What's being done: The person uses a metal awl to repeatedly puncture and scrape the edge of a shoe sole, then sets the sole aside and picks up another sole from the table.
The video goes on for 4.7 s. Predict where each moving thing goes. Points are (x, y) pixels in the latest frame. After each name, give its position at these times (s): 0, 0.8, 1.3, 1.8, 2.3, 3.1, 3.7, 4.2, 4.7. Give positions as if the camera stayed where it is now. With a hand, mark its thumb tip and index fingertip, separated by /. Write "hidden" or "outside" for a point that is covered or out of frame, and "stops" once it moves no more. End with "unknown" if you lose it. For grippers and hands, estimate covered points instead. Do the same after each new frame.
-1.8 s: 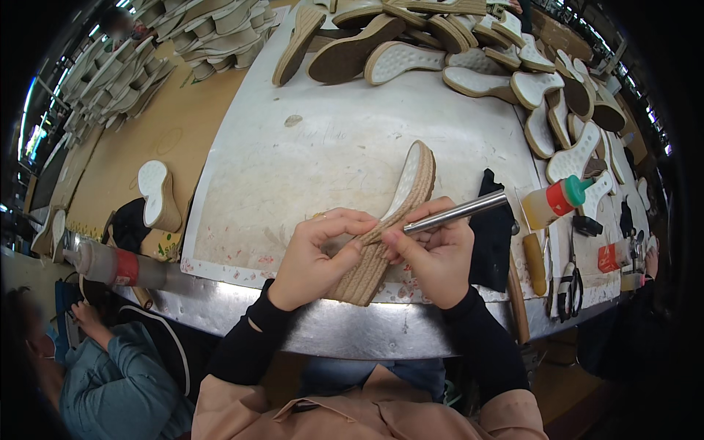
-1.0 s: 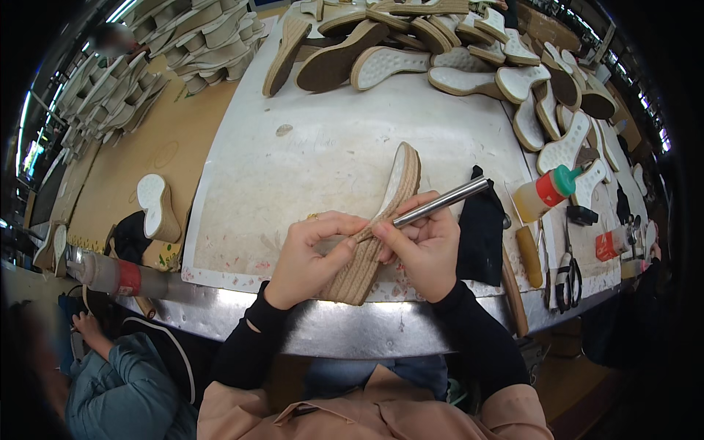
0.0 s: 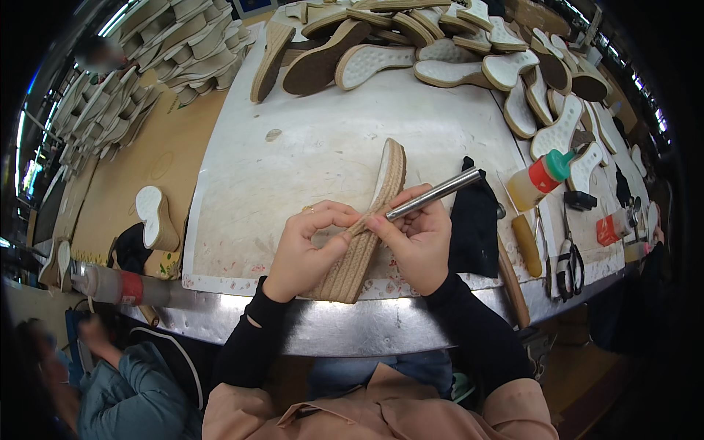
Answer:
metal awl: (427, 198) (438, 183) (437, 176) (451, 177) (449, 175) (458, 176) (447, 163) (451, 154) (441, 154)
jute wedge sole with white top: (364, 223) (367, 224) (367, 225) (368, 223) (367, 224) (366, 237) stops
left hand: (345, 237)/(357, 223) (358, 225)/(368, 211) (360, 223)/(369, 210) (366, 217)/(369, 209) (367, 219)/(372, 209) (371, 235)/(368, 224) (370, 225)/(381, 204) stops
right hand: (369, 221)/(391, 201) (384, 208)/(403, 189) (390, 200)/(411, 184) (396, 202)/(417, 178) (393, 201)/(415, 182) (404, 204)/(421, 189) (397, 202)/(412, 183) (408, 195)/(416, 176) (396, 195)/(409, 174)

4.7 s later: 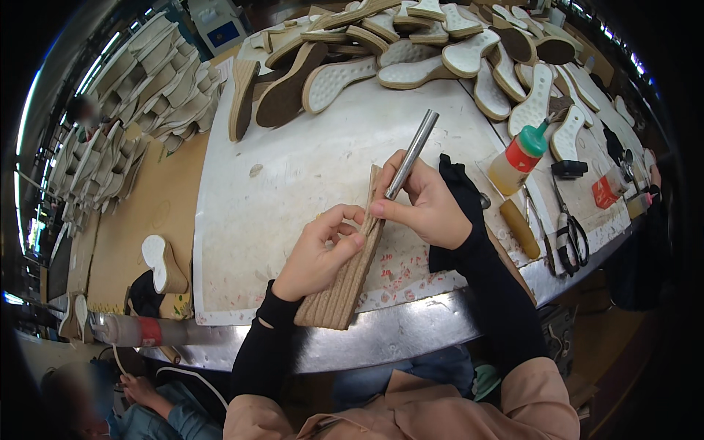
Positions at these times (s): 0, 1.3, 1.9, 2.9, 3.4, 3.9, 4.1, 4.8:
metal awl: (408, 161) (407, 155) (412, 155) (409, 166) (416, 166) (404, 159) (457, 144) (421, 164)
left hand: (361, 238)/(364, 224) (376, 262)/(366, 225) (375, 264)/(367, 224) (356, 241)/(365, 219) (357, 242)/(364, 221) (355, 238)/(363, 225) (335, 220)/(352, 216) (329, 209)/(336, 208)
right hand: (371, 210)/(381, 187) (375, 197)/(380, 174) (381, 193)/(388, 172) (369, 217)/(379, 196) (373, 213)/(386, 196) (373, 197)/(381, 179) (426, 153)/(432, 144) (416, 177)/(427, 152)

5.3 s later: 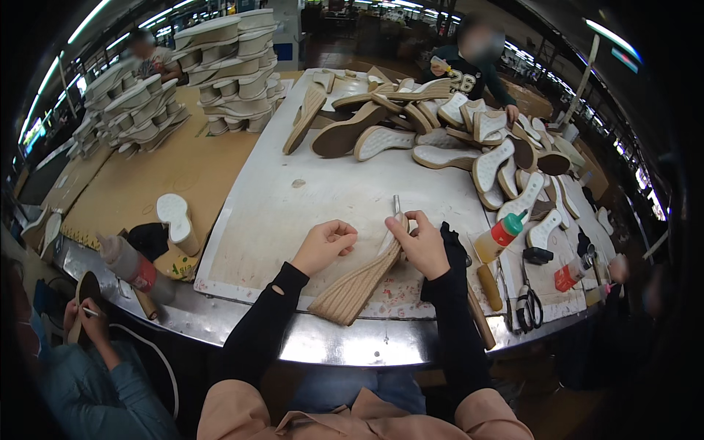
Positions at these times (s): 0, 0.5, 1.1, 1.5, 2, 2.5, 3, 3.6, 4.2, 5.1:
metal awl: (398, 213) (386, 225) stops
jute wedge sole with white top: (365, 277) (444, 320) outside hidden hidden hidden hidden hidden hidden hidden
pair of jute wedge soles: hidden hidden hidden hidden hidden (487, 119) (476, 116) (470, 103) (246, 136) (193, 152)
left hand: (354, 236)/(355, 235) (344, 233)/(346, 231) (332, 221)/(334, 218) (336, 231)/(338, 230) (341, 238)/(341, 235) (355, 248)/(355, 245) (359, 255)/(358, 250) (365, 253)/(363, 248) (365, 253)/(363, 249) (368, 256)/(367, 251)
right hand: (391, 226)/(407, 221) (469, 286)/(475, 253) unknown

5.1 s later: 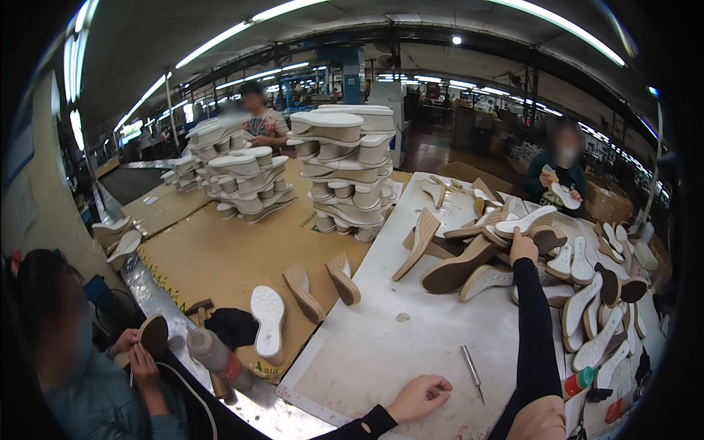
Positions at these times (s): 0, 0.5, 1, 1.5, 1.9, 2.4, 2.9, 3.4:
bunch of jute wedge soles: (515, 225) (433, 241) (375, 278) (384, 292) stops
wedge sole with dimpled white top: (487, 280) (487, 280) (487, 280) (475, 300) (473, 320) (433, 311) (415, 320) (415, 320)
wedge sole with brown bottom: (459, 266) (459, 266) (447, 276) (437, 284) (431, 292) (385, 308) (377, 312) (377, 312)
white-topped wedge sole: (547, 296) (547, 296) (547, 296) (547, 296) (547, 296) (547, 296) (545, 295) (523, 302)
left hand: (447, 395)/(447, 389) (449, 392)/(448, 386) (442, 394)/(441, 388) (445, 395)/(445, 388) (446, 393)/(445, 387) (439, 387)/(425, 348) (439, 386)/(441, 375) (438, 385)/(438, 370)
right hand: (519, 240)/(517, 230) (453, 266)/(458, 242) (409, 271)/(409, 259) (454, 295)/(466, 269) (450, 308)/(467, 292) (379, 318)/(390, 309) (494, 289)/(508, 271) (483, 305)/(484, 306)

